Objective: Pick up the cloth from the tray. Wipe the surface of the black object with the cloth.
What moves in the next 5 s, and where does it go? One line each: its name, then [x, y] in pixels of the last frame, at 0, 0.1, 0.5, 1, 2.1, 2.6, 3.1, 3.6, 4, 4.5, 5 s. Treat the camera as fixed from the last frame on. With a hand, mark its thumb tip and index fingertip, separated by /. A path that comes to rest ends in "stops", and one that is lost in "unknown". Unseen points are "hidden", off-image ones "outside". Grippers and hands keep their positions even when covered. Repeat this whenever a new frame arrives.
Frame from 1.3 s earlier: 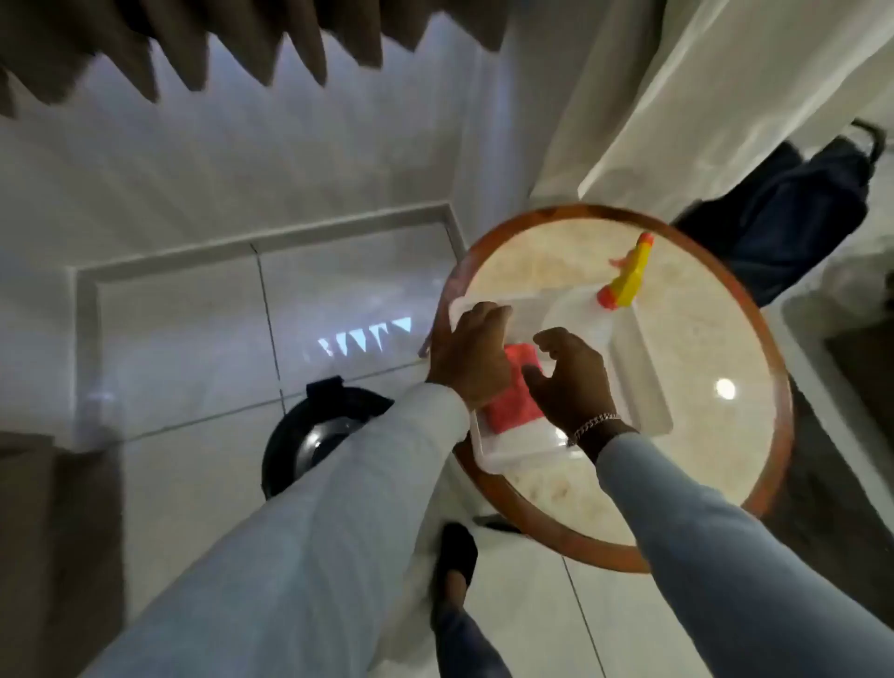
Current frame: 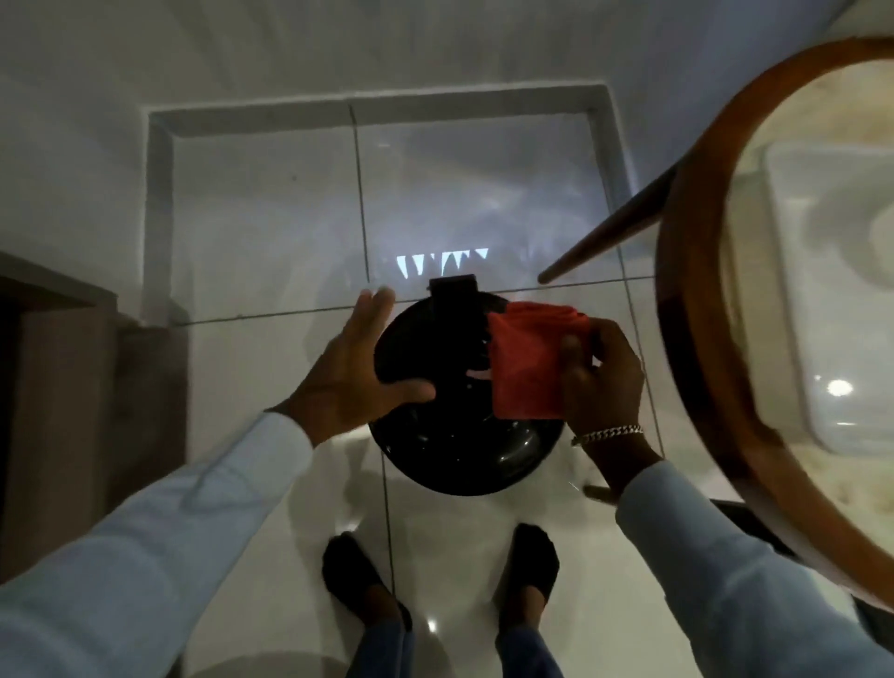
red folded cloth: [538, 361] [520, 356] [484, 351] [450, 395] [519, 407] [488, 382] [462, 407] [421, 385] [441, 431] [471, 460] [493, 435]
left hand: [441, 396]/[392, 288] [418, 450]/[382, 323] [417, 458]/[424, 332] [411, 457]/[418, 333] [413, 458]/[426, 332] [431, 453]/[433, 330] [449, 442]/[440, 337] [447, 401]/[428, 351] [483, 436]/[438, 403] [454, 360]/[452, 315] [457, 372]/[475, 339]
right hand: [570, 337]/[568, 328] [549, 332]/[549, 324] [449, 365]/[466, 325] [427, 432]/[433, 382] [481, 410]/[517, 381] [473, 372]/[497, 342] [515, 357]/[509, 324] [506, 367]/[509, 327] [511, 366]/[510, 326] [475, 426]/[471, 398] [465, 464]/[467, 421]

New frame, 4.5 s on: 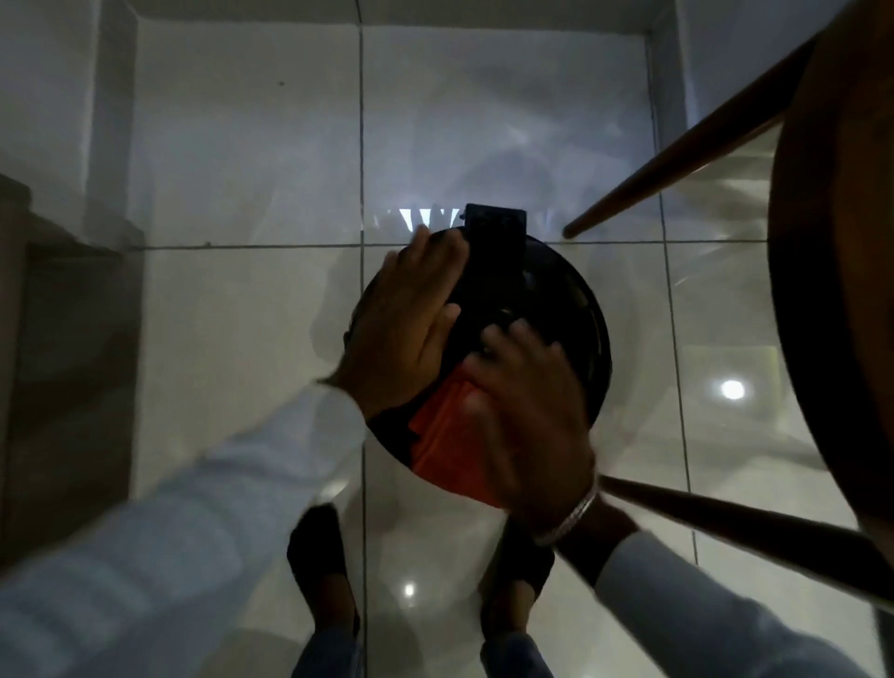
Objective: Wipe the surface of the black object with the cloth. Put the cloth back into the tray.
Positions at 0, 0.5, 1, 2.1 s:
red folded cloth: [464, 436] [495, 406] [615, 291] outside
left hand: [452, 303]/[453, 242] [454, 322]/[481, 282] [455, 325]/[489, 273] unknown
right hand: [473, 392]/[471, 354] [456, 440]/[462, 386] [599, 275]/[601, 269] outside

